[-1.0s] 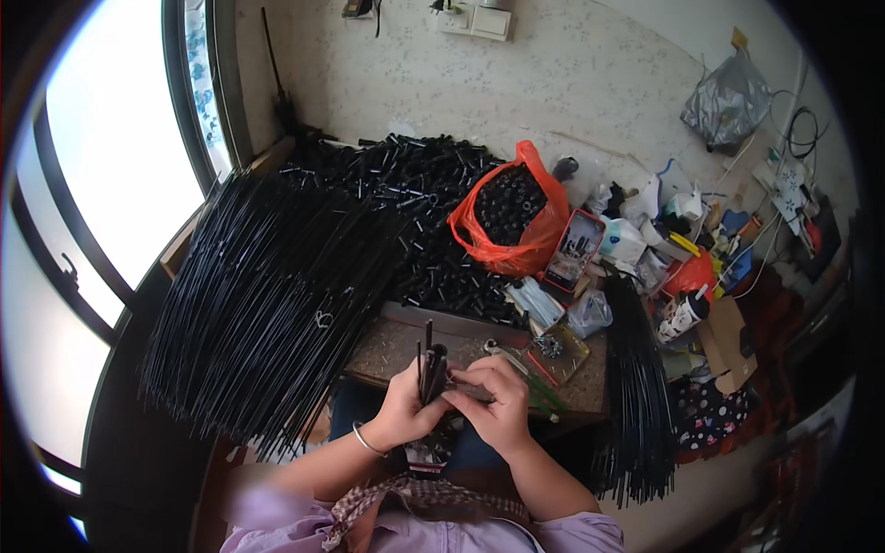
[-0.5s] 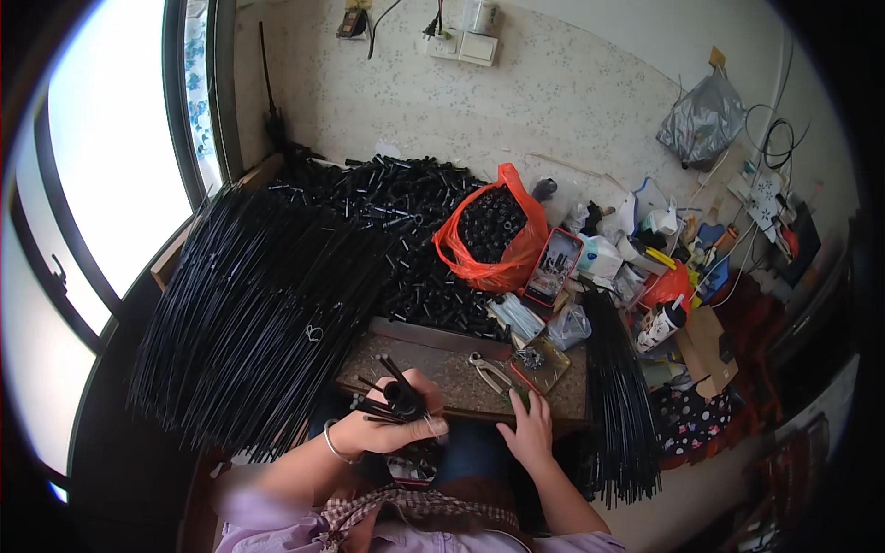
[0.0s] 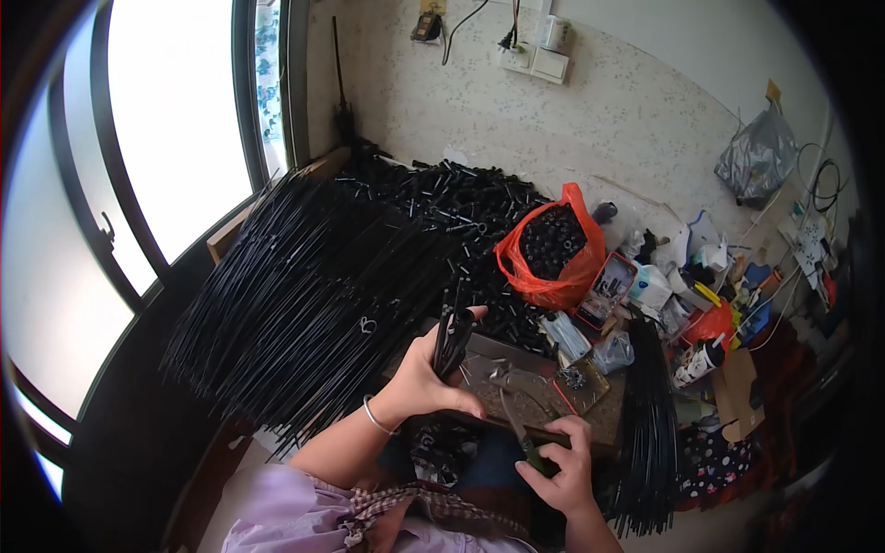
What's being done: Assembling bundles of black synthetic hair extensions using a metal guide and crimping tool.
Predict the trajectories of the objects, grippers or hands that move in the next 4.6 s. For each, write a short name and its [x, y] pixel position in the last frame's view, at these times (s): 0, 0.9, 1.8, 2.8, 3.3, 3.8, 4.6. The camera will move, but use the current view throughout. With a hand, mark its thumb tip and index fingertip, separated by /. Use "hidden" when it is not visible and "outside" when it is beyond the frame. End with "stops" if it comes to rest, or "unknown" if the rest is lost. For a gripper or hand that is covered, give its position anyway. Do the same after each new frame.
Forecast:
bundle of black rods with plastic hub: [451, 343] [458, 356] [453, 340] [445, 337] [468, 347] [443, 357] [412, 358]
green-handled pliers: [523, 415] [524, 403] [519, 405] [503, 417] [491, 434] [491, 432] [520, 409]
left hand: [488, 409]/[482, 313] [496, 413]/[480, 352] [483, 428]/[476, 351] [480, 420]/[479, 345] [490, 397]/[489, 358] [493, 400]/[478, 367] [445, 398]/[448, 375]
right hand: [524, 472]/[535, 459] [510, 459]/[516, 436] [528, 439]/[538, 411] [514, 442]/[523, 418] [489, 478]/[472, 456] [475, 464]/[484, 454] [529, 469]/[528, 441]

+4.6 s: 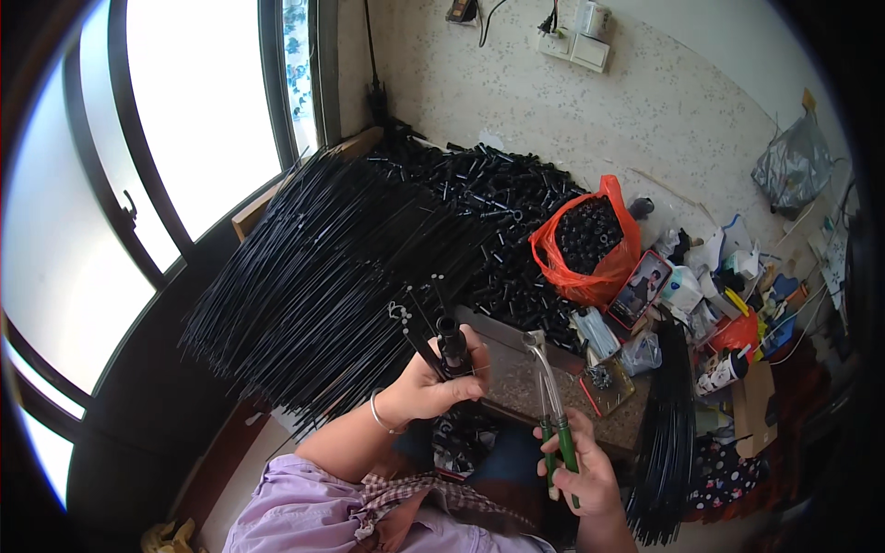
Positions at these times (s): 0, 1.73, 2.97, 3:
bundle of black rods with plastic hub: [445, 348] [453, 344] [498, 354] [501, 349]
green-handled pliers: [550, 408] [524, 435] [511, 449] [509, 443]
left hand: [477, 394]/[481, 368] [466, 381]/[488, 370] [517, 381]/[515, 369] [522, 383]/[519, 371]
right hand: [553, 471]/[555, 442] [542, 470]/[553, 458] [516, 497]/[493, 495] [510, 501]/[485, 495]

